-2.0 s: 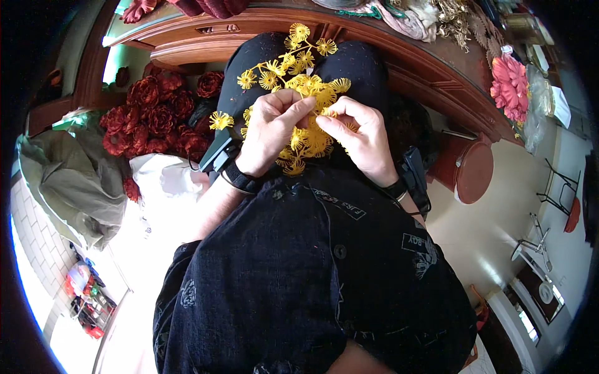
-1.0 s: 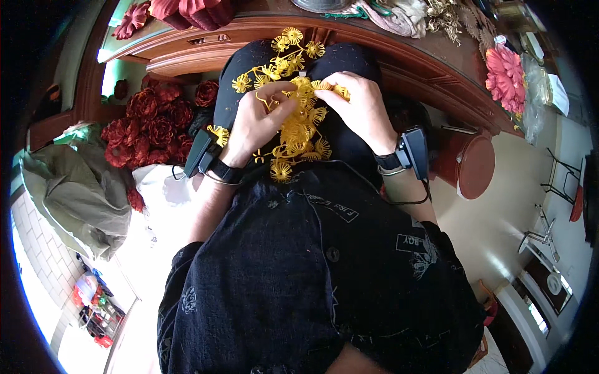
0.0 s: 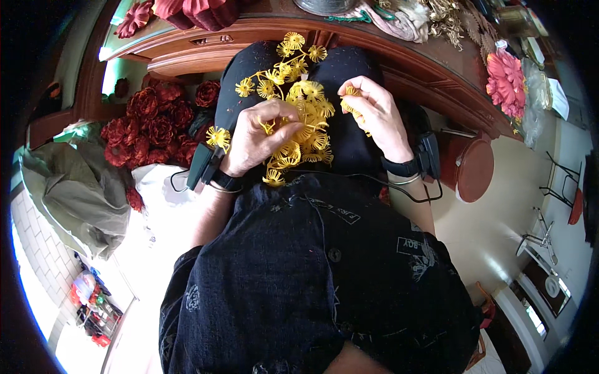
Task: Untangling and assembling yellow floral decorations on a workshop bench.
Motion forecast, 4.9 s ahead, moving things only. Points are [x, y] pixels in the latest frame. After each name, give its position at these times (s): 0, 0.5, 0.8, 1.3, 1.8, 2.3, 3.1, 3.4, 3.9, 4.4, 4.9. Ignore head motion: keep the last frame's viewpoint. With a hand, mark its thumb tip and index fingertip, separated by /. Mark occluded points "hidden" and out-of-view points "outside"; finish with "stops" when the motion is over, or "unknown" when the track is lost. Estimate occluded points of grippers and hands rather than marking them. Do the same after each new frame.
tangled yellow plastic flower sprigs: [301, 122] [301, 123] [301, 121] [297, 132] [295, 134] [291, 135] [294, 147] [295, 146] [297, 145] [292, 135] [293, 129]
handful of yellow florets: [352, 103] [329, 102] [335, 102] [330, 104] [333, 102] [342, 100] [325, 103] [331, 102] [345, 100] [404, 69] outside
left hand: [300, 128]/[297, 121] [292, 132]/[290, 129] [298, 130]/[291, 122] [307, 119]/[311, 112] [307, 115]/[309, 115] [296, 124]/[300, 122] [313, 131]/[310, 133] [306, 125]/[307, 126] [306, 126]/[310, 127] [288, 118]/[292, 121] [293, 114]/[296, 118]
right hand: [347, 99]/[341, 95] [310, 105]/[321, 98] [322, 106]/[320, 107] [321, 104]/[314, 103] [318, 99]/[319, 106] [336, 96]/[331, 98] [309, 105]/[315, 105] [325, 92]/[325, 101] [339, 92]/[339, 100] [405, 56]/[400, 61] unknown

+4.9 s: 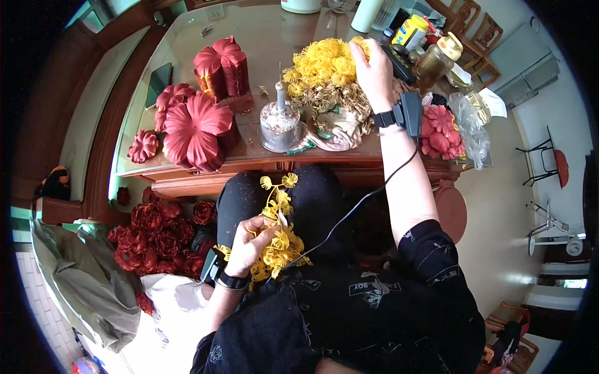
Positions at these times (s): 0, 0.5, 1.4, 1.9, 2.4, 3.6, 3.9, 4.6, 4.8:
handful of yellow florets: hidden hidden hidden hidden hidden hidden hidden [305, 214] [333, 185]
left hand: [277, 230]/[280, 232] [270, 222]/[276, 225] [267, 213]/[276, 212] [274, 219]/[278, 219] [273, 219]/[278, 217] [275, 225]/[281, 218] [281, 227]/[282, 223] [288, 234]/[290, 226] [278, 235]/[278, 228]
right hand: [351, 44]/[360, 45] [345, 32]/[347, 42] [281, 224]/[280, 213] [288, 219]/[286, 217] [291, 236]/[291, 234] [294, 208]/[292, 212] [291, 219]/[291, 220] [291, 216]/[292, 218] [323, 184]/[319, 186]

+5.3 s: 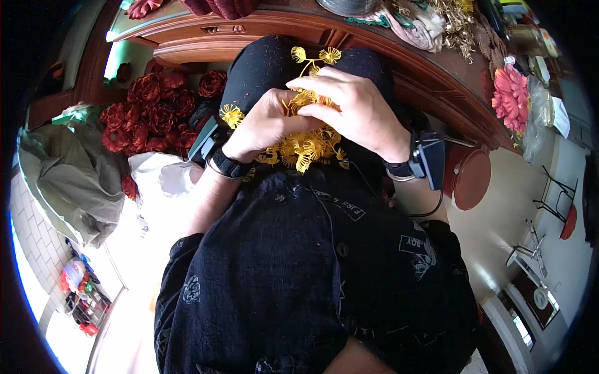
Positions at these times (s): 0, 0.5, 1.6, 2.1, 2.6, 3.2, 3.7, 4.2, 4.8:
tangled yellow plastic flower sprigs: [305, 137] [306, 128] [303, 124] [304, 130] [312, 128] [311, 131] [314, 134] [309, 126] [299, 123]
handful of yellow florets: [372, 85] [348, 90] [379, 91] [344, 115] [350, 114] [351, 125] [353, 135] [376, 143] [338, 129]
left hand: [319, 123]/[323, 115] [315, 107]/[316, 115] [294, 93]/[301, 100] [304, 85]/[310, 87] [311, 92]/[310, 100] [317, 94]/[313, 105] [321, 104]/[317, 114] [302, 103]/[300, 115] [288, 88]/[289, 100]
right hand: [309, 106]/[299, 85] [324, 87]/[335, 83] [374, 85]/[373, 84] [312, 117]/[323, 116] [331, 102]/[330, 104] [324, 119]/[323, 123] [329, 131]/[331, 138] [378, 135]/[374, 138] [316, 139]/[319, 113]

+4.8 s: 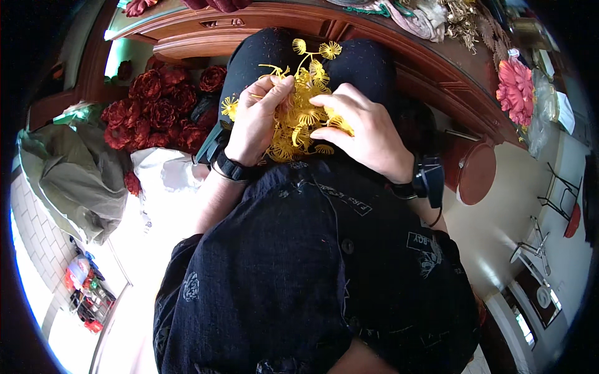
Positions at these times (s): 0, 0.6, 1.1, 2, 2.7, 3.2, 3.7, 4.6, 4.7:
handful of yellow florets: [339, 120] [353, 97] [381, 73] [350, 99] [414, 48] hidden hidden hidden hidden
left hand: [288, 79]/[289, 91] [314, 110]/[314, 105] [293, 98]/[294, 96] [304, 95]/[308, 91] [289, 102]/[288, 100] [297, 92]/[296, 99] [273, 81]/[280, 78] [280, 74]/[295, 77] [274, 71]/[294, 76]
right hand: [317, 130]/[319, 103] [327, 93]/[329, 90] [379, 68]/[373, 71] [323, 95]/[323, 99] [411, 45]/[405, 44] unknown

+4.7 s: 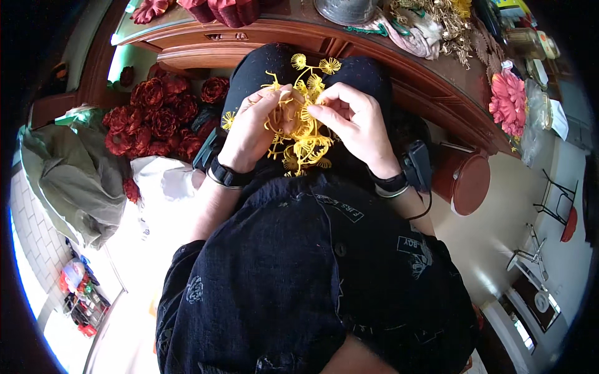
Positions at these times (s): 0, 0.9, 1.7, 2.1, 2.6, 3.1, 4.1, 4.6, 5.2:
tangled yellow plastic flower sprigs: [301, 126] [304, 135] [304, 138] [302, 126] [310, 129] [310, 132] [315, 141] [315, 142] [319, 146]
handful of yellow florets: hidden [392, 69] [327, 103] [402, 86] [351, 103] [344, 111] [344, 113] [344, 112] [352, 118]
left hand: [276, 88]/[295, 93] [300, 120]/[301, 114] [312, 120]/[313, 111] [287, 121]/[286, 117] [302, 142]/[296, 132] [302, 132]/[295, 126] [322, 121]/[323, 114] [321, 123]/[321, 115] [324, 127]/[324, 118]
right hand: [313, 109]/[322, 109] [405, 73]/[400, 64] [320, 108]/[325, 106] [409, 74]/[395, 76] [331, 109]/[335, 98] [328, 117]/[331, 104] [322, 114]/[322, 106] [324, 110]/[326, 104] [346, 109]/[342, 108]

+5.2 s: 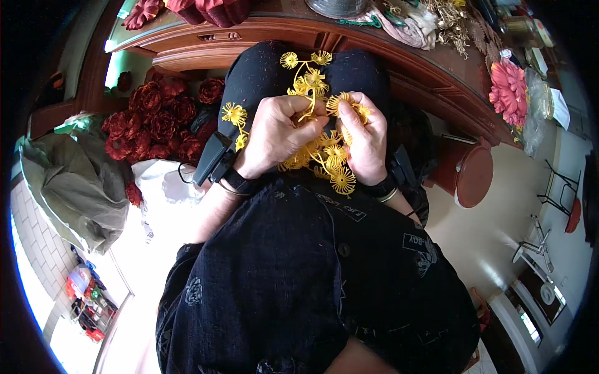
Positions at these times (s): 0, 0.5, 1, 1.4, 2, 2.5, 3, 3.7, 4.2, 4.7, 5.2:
tangled yellow plastic flower sprigs: [316, 142] [302, 137] [305, 132] [306, 130] [311, 133] [311, 137] [305, 130] [306, 134] [312, 144] [313, 146] [317, 143]
handful of yellow florets: [348, 112] [362, 123] [354, 118] [356, 107] [350, 104] [344, 127] [383, 114] [359, 113] [349, 113] [346, 116] [351, 120]
left hand: [321, 123]/[320, 114] [300, 125]/[302, 119] [290, 124]/[293, 102] [289, 123]/[294, 92] [306, 120]/[308, 119] [308, 121]/[312, 122] [292, 116]/[293, 120] [299, 118]/[309, 100] [316, 135]/[321, 124] [323, 140]/[322, 133] [321, 121]/[321, 118]
right hand: [342, 104]/[338, 103] [359, 118]/[351, 116] [334, 102]/[329, 108] [329, 104]/[325, 102] [327, 100]/[324, 104] [339, 103]/[332, 104] [388, 93]/[381, 104] [339, 115]/[336, 114] [326, 116]/[323, 118] [322, 122]/[323, 122] [338, 112]/[339, 115]

